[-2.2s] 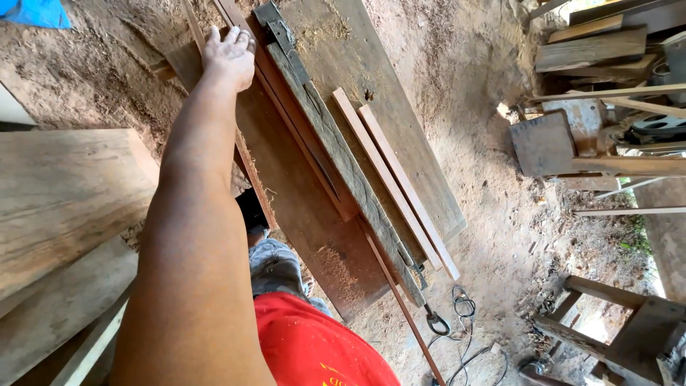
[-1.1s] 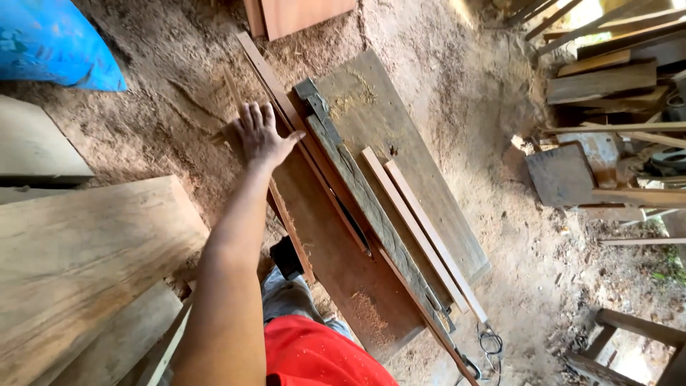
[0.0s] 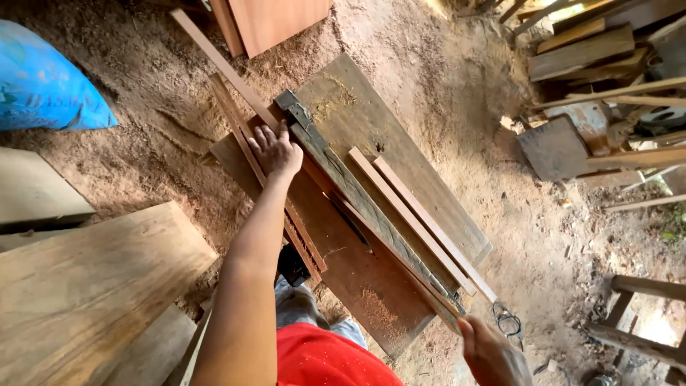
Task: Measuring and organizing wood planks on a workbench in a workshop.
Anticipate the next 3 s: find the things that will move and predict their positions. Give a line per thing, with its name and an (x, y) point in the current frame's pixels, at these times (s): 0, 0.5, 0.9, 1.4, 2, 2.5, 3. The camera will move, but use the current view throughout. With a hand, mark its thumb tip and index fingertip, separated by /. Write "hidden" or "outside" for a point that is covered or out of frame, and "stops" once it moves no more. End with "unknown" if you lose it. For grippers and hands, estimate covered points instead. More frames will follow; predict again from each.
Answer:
reddish sawn wood strip: (255, 104) (266, 112) (370, 173) (471, 257) (467, 236) (451, 196) (459, 173)
slender wood strip: (402, 263) (484, 278) (451, 230) (439, 230) (444, 222) (443, 189) (458, 176)
left hand: (291, 139)/(280, 119) (284, 131)/(274, 113) (362, 235)/(350, 203) (466, 276)/(451, 259) (379, 377)/(376, 365) (310, 330)/(312, 334) (315, 240)/(309, 231)
right hand: (465, 325)/(465, 327) (500, 362)/(495, 361) (471, 299)/(475, 289) (467, 283)/(452, 280) (479, 271)/(476, 251) (478, 246)/(486, 218) (480, 240)/(497, 217)

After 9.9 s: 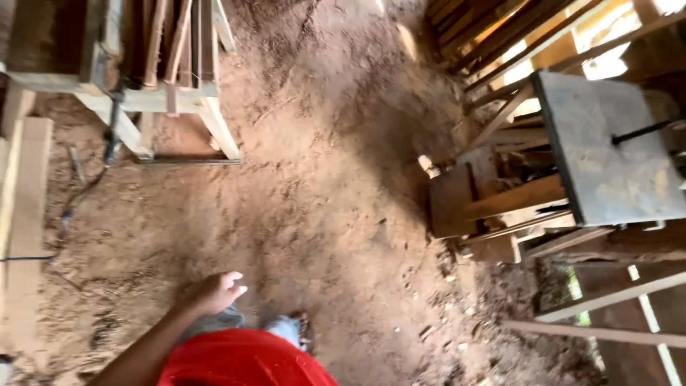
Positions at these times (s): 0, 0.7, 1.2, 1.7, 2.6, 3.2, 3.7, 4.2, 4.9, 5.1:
metal try square with black handle: hidden (317, 202) (136, 169) (28, 128) (44, 24) (76, 61) (69, 53) (68, 51) (61, 37) (61, 27)
wooden saw fence with ring-handled clamp: (102, 38) (102, 38) (102, 38) (102, 38) outside outside outside outside outside outside
left hand: (245, 285)/(240, 272) (165, 210)/(169, 201) (149, 186)/(151, 186) (24, 112)/(33, 122) (25, 0)/(25, 12) (65, 38)/(61, 47) (56, 33)/(57, 42) (53, 29)/(54, 43) (44, 15)/(40, 22) (50, 5)/(45, 7)

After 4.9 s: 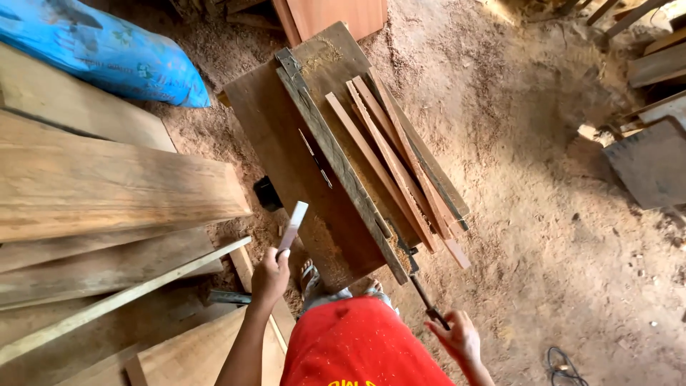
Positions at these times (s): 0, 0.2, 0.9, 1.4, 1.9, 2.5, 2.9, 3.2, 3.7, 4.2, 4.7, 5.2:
metal try square with black handle: (282, 249) (277, 240) (286, 216) (282, 217) (310, 255) stops
wooden saw fence with ring-handled clamp: (343, 166) (340, 170) (338, 171) (338, 167) (339, 164) (342, 178) (337, 182) stops
left hand: (285, 251)/(280, 256) (283, 238)/(276, 240) (289, 208)/(284, 209) (289, 210)/(287, 203) (318, 262)/(324, 249) (291, 133)/(296, 122) (300, 120)/(322, 109) (307, 116)/(318, 113) (304, 118)/(317, 113) (301, 117)/(314, 113) stops
right hand: (431, 323)/(449, 322) (443, 317)/(427, 335) (430, 329)/(442, 332) (353, 267)/(395, 254) (363, 262)/(395, 247) (363, 260)/(393, 241) (364, 245)/(388, 234) (363, 240)/(394, 233) (374, 244)/(391, 233) (379, 245)/(393, 233) stops

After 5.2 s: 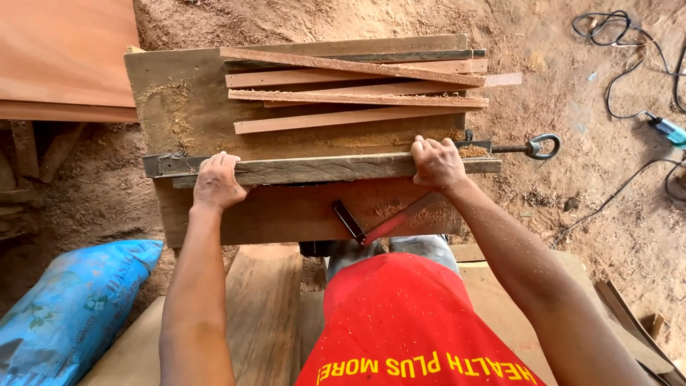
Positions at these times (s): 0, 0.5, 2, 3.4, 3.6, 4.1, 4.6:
metal try square with black handle: (381, 229) (381, 229) (362, 245) (324, 225) stops
wooden saw fence with ring-handled clamp: (322, 168) (322, 167) (341, 171) stops
left hand: (234, 176)/(237, 162) (235, 179)/(237, 161) (380, 261)/(371, 242) (341, 229)/(338, 233) stops
right hand: (424, 168)/(420, 149) (425, 164)/(420, 146) (411, 192)/(412, 159) (424, 181)/(416, 157) (426, 182)/(416, 157) (421, 178)/(415, 160) (420, 186)/(412, 158)

